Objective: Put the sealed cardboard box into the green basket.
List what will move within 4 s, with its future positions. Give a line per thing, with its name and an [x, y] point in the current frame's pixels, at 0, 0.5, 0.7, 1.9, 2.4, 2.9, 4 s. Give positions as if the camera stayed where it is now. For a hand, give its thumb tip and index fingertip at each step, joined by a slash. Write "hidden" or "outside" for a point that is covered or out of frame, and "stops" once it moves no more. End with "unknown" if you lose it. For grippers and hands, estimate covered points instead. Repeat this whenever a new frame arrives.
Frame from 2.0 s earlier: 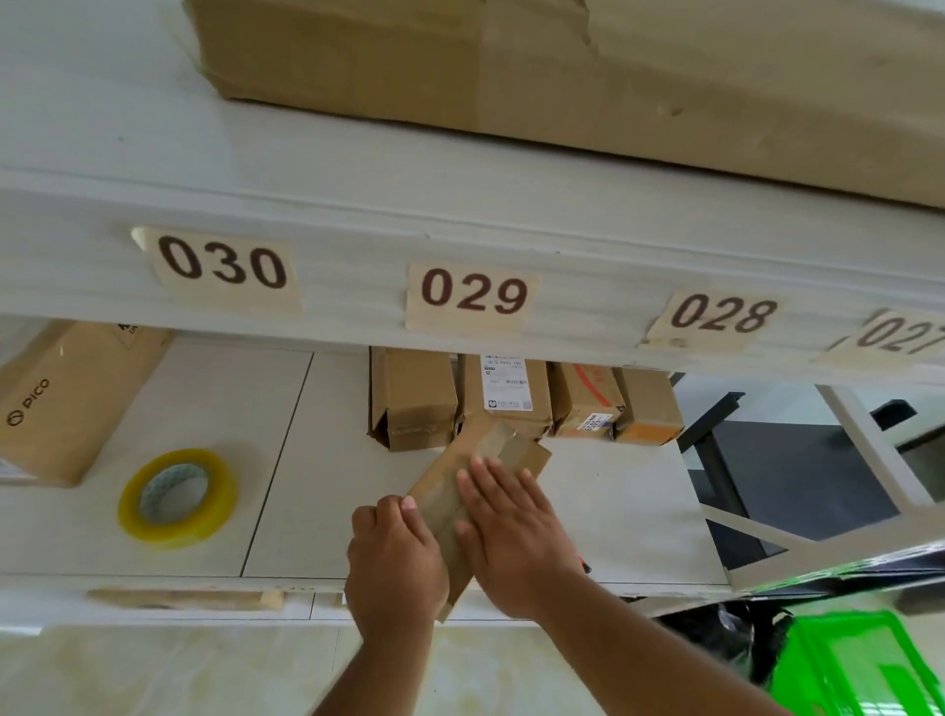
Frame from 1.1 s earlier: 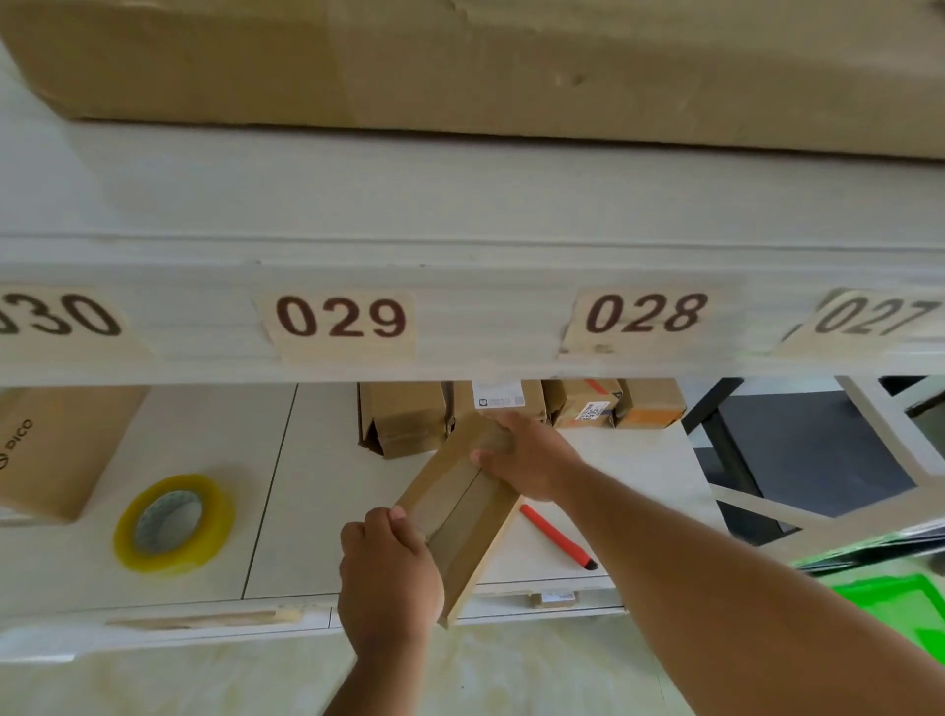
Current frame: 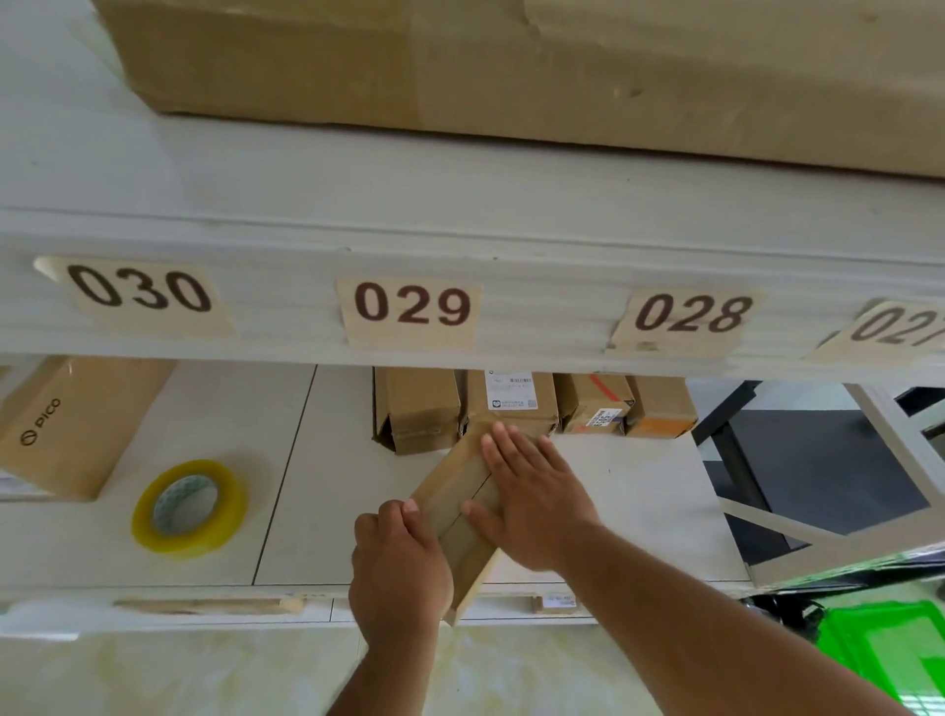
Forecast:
long cardboard box with clear tape: [465, 514] [460, 504] [465, 493] outside outside outside outside
left hand: [402, 502]/[406, 512] [404, 500]/[406, 511] [407, 498]/[407, 516] outside unknown
right hand: [467, 496]/[484, 429] [458, 488]/[527, 414] [436, 534]/[554, 467] outside unknown

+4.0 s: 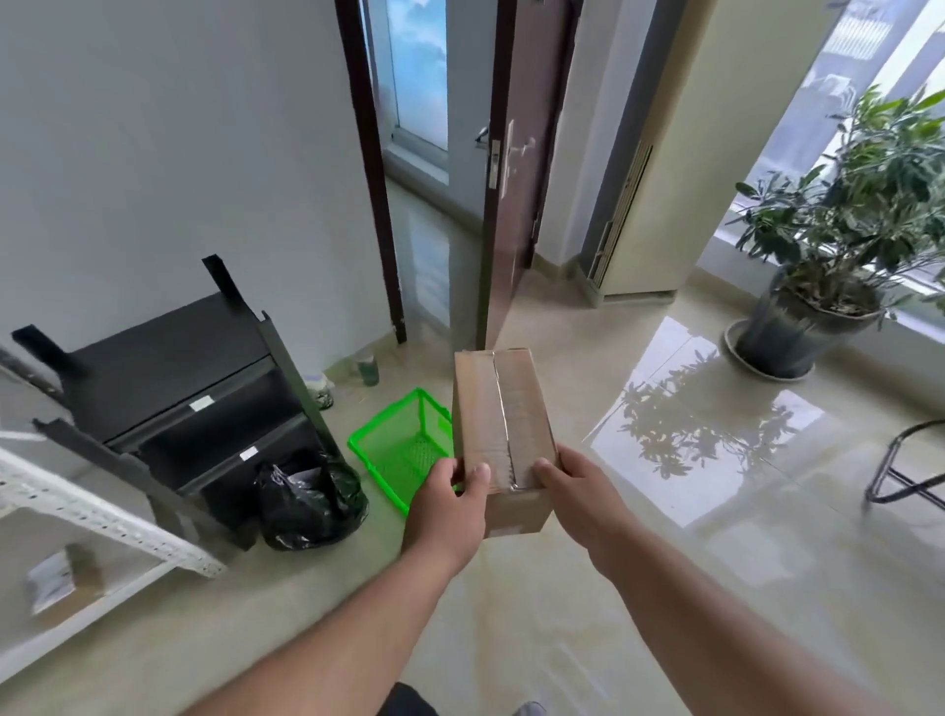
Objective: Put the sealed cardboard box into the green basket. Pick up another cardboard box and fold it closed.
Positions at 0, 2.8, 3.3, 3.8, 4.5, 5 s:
long cardboard box with clear tape: [501, 431] [441, 480] stops
left hand: [482, 461]/[478, 468] [273, 399]/[248, 406] outside outside outside outside
right hand: [540, 469]/[525, 470] [355, 321]/[351, 331] [79, 473]/[95, 464] outside outside outside

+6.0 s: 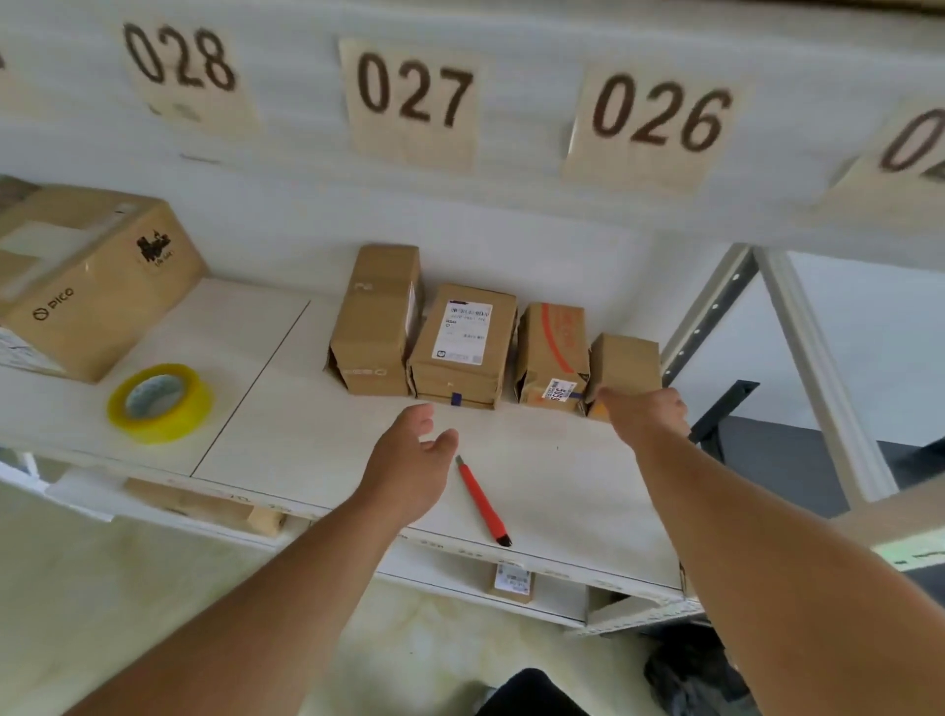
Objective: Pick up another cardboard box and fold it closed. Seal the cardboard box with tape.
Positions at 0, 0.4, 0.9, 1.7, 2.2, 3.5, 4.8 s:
small cardboard box with orange stripe: [625, 373] [629, 372] [616, 423] [376, 468] [378, 468] [371, 461] [348, 442]
yellow tape roll: [160, 403] [160, 403] [160, 403] [160, 403] [160, 403] [160, 403] [186, 391]
left hand: [450, 423]/[432, 399] [451, 435]/[437, 410] [446, 430]/[434, 403] [356, 471]/[360, 442] [363, 484]/[362, 432] [372, 486]/[375, 443] [183, 402]/[180, 398]
right hand: [595, 386]/[660, 403] [589, 385]/[657, 392] [591, 411]/[645, 446] [396, 487]/[381, 487] [401, 483]/[412, 454] [407, 494]/[411, 455] [425, 476]/[460, 444]

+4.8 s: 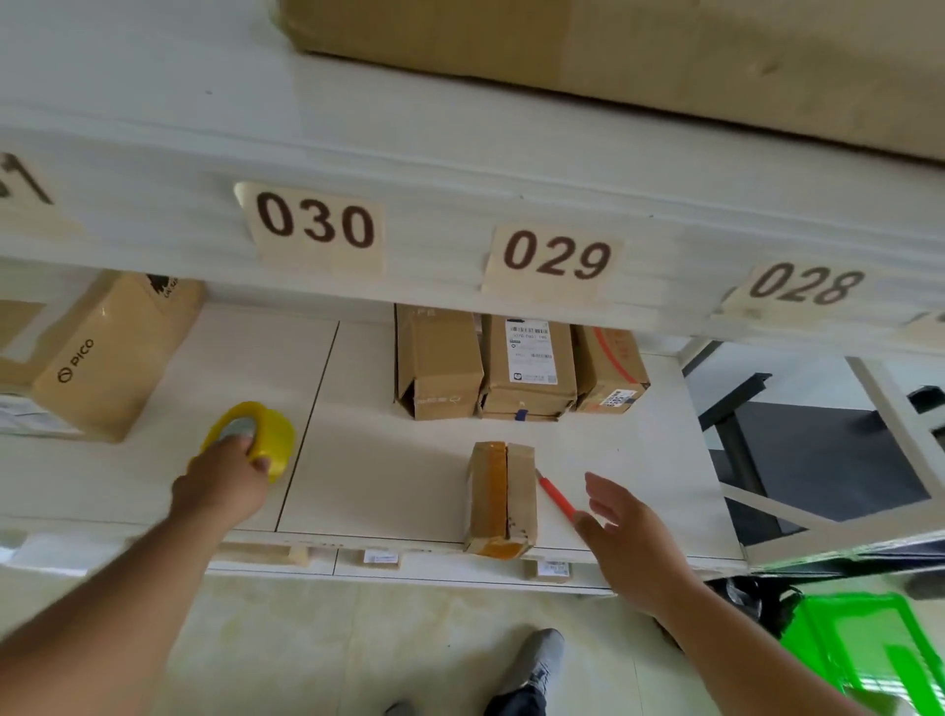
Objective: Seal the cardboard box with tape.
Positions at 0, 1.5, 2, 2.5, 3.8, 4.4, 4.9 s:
yellow tape roll: [250, 441] [507, 582] [514, 591] [532, 637] [531, 639] [536, 666] [519, 648]
left hand: [265, 457]/[253, 452] [479, 509]/[470, 471] [479, 525]/[475, 543] [486, 538]/[496, 550] [518, 445]/[526, 449] [514, 438]/[521, 441] [506, 423]/[514, 429]
right hand: [574, 510]/[584, 471] [495, 581]/[506, 561] [491, 580]/[510, 558] [509, 573]/[508, 525] [520, 545]/[511, 560] [520, 574]/[512, 594] [520, 575]/[508, 568]

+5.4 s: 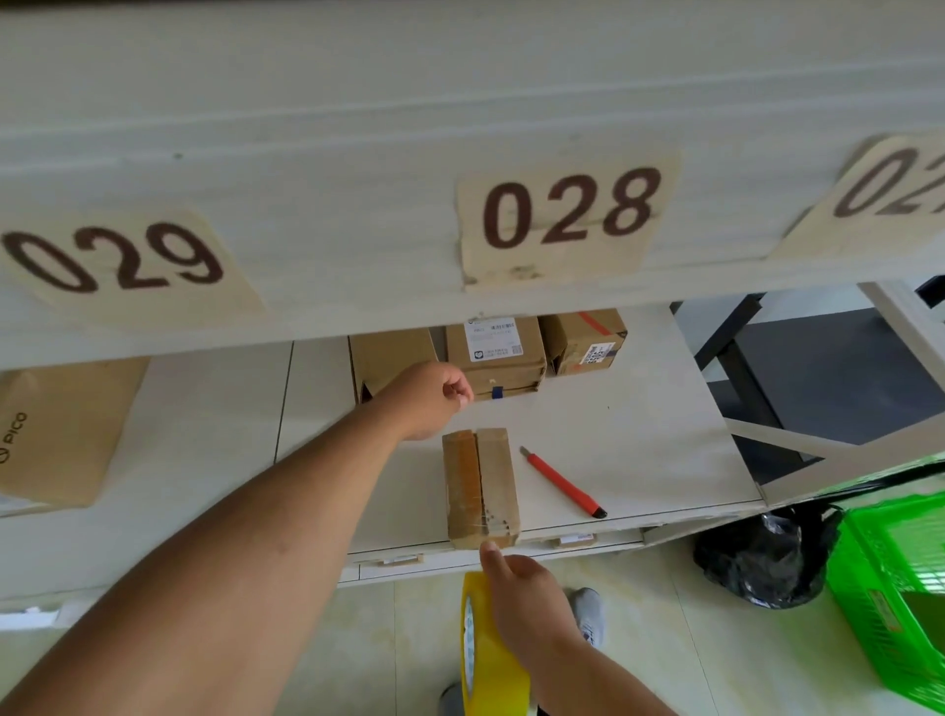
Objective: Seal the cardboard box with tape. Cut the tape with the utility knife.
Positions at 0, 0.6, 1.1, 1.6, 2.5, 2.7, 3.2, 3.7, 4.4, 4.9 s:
small cardboard box with orange stripe: [481, 487] [481, 487] [481, 487] [481, 487] [481, 487] [481, 487] [472, 500] [477, 473] stops
yellow tape roll: [493, 650] [498, 654] [496, 650] [500, 633] [506, 636] [509, 631] [498, 606] [488, 596] [482, 592] [479, 598]
red utility knife: [563, 483] [563, 483] [563, 483] [563, 483] [563, 483] [563, 483] [563, 483] [563, 483] [550, 478] [495, 491]
left hand: [462, 397]/[472, 404] [465, 399]/[476, 408] [463, 411]/[473, 415] [472, 424]/[477, 417] [492, 482]/[496, 438] [488, 531]/[498, 481] [457, 540]/[447, 535] [484, 520]/[476, 530] [477, 521]/[468, 529] [490, 520]/[477, 532]
right hand: [492, 533]/[487, 558] [492, 542]/[492, 580] [496, 563]/[504, 584] [507, 557]/[510, 542] [494, 536]/[500, 556] [488, 537]/[503, 551] [487, 561]/[485, 562] [491, 537]/[480, 546] [565, 490]/[565, 488] [480, 515]/[481, 486]

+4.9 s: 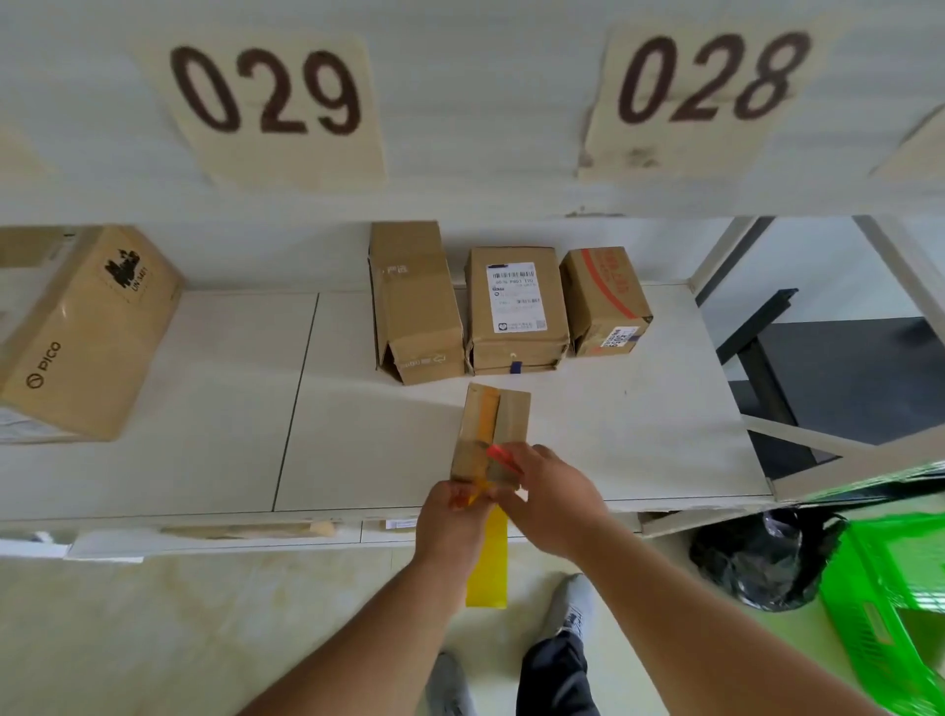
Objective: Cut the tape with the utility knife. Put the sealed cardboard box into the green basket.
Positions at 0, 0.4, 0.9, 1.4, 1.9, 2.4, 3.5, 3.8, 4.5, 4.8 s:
small cardboard box with orange stripe: [492, 434] [492, 434] [492, 434] [492, 434] [492, 434] [492, 434] [492, 434] [483, 426] [480, 426] [462, 424]
yellow tape roll: [487, 558] [472, 571] [479, 564] [481, 565] [475, 565] [479, 561] [477, 559] [474, 559] [448, 577] [441, 528]
red utility knife: [509, 459] [508, 464] [509, 461] [517, 509] [502, 499] [503, 496] [566, 460] [566, 465] [566, 485] [565, 497]
left hand: [504, 485]/[489, 496] [476, 501]/[471, 490] [482, 490]/[483, 497] [479, 491]/[474, 492] [476, 488]/[472, 492] [478, 491]/[474, 495] [475, 488]/[475, 484] [472, 486]/[475, 490] [429, 498]/[440, 504] [416, 455]/[420, 457]
right hand: [494, 480]/[497, 453] [497, 467]/[491, 450] [504, 468]/[493, 447] [546, 528]/[533, 512] [538, 507]/[513, 483] [545, 502]/[524, 485] [562, 460]/[564, 423] [472, 473]/[486, 430] [468, 474]/[477, 435] [457, 464]/[469, 473]

